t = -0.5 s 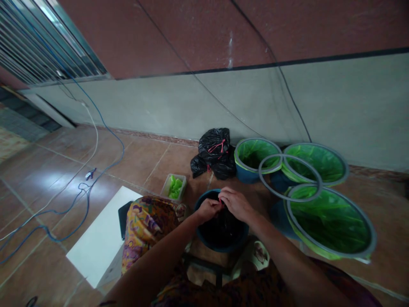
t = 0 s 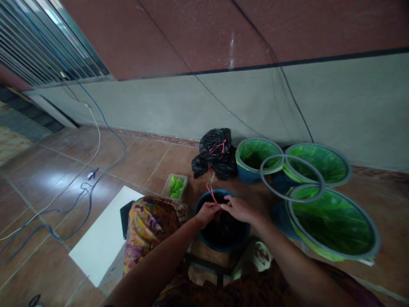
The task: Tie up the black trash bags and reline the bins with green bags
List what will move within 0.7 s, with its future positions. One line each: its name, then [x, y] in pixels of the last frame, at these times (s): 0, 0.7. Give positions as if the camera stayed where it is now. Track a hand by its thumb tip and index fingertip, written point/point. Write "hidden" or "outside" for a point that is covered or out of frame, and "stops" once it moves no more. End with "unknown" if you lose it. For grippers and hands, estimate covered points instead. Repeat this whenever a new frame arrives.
left hand: [223, 205]/[222, 213] [221, 215]/[224, 215]

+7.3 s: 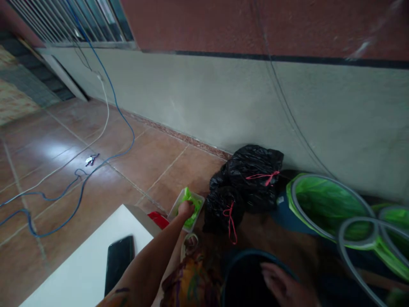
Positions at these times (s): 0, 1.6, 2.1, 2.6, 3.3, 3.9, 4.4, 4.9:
green plastic bin liner: [189, 199] [309, 224] hidden hidden hidden outside outside outside
left hand: [193, 207]/[192, 205] [197, 213]/[197, 215] [212, 260]/[219, 261] outside/[229, 300] unknown

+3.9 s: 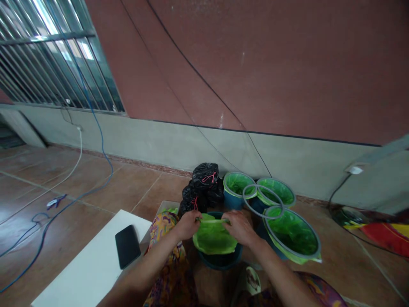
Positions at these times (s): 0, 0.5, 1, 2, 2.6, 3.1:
green plastic bin liner: [214, 235] [219, 236] [219, 235] [220, 245] [220, 243] [223, 240]
left hand: [195, 224]/[203, 225] [178, 218]/[183, 215] [177, 210]/[182, 209] [193, 223]/[192, 223] [205, 213]/[204, 219] [212, 211]/[214, 213]
right hand: [225, 225]/[222, 226] [262, 235]/[258, 235] [266, 253]/[263, 253] [244, 232]/[242, 231] [233, 224]/[230, 224] [223, 215]/[221, 211]

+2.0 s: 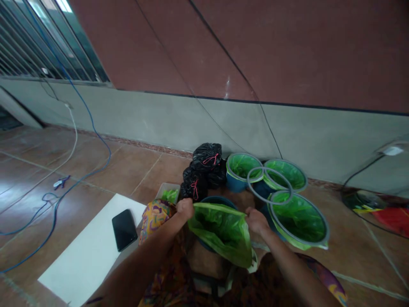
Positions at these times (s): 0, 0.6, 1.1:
left hand: [191, 208]/[190, 207] [204, 197]/[203, 203] [212, 196]/[214, 198]
right hand: [245, 218]/[244, 216] [234, 208]/[230, 208] [224, 200]/[221, 196]

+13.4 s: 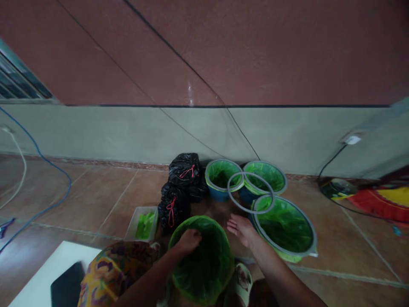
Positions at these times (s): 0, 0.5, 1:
right hand: [232, 215]/[232, 215] [246, 205]/[241, 203] [253, 200]/[249, 198]

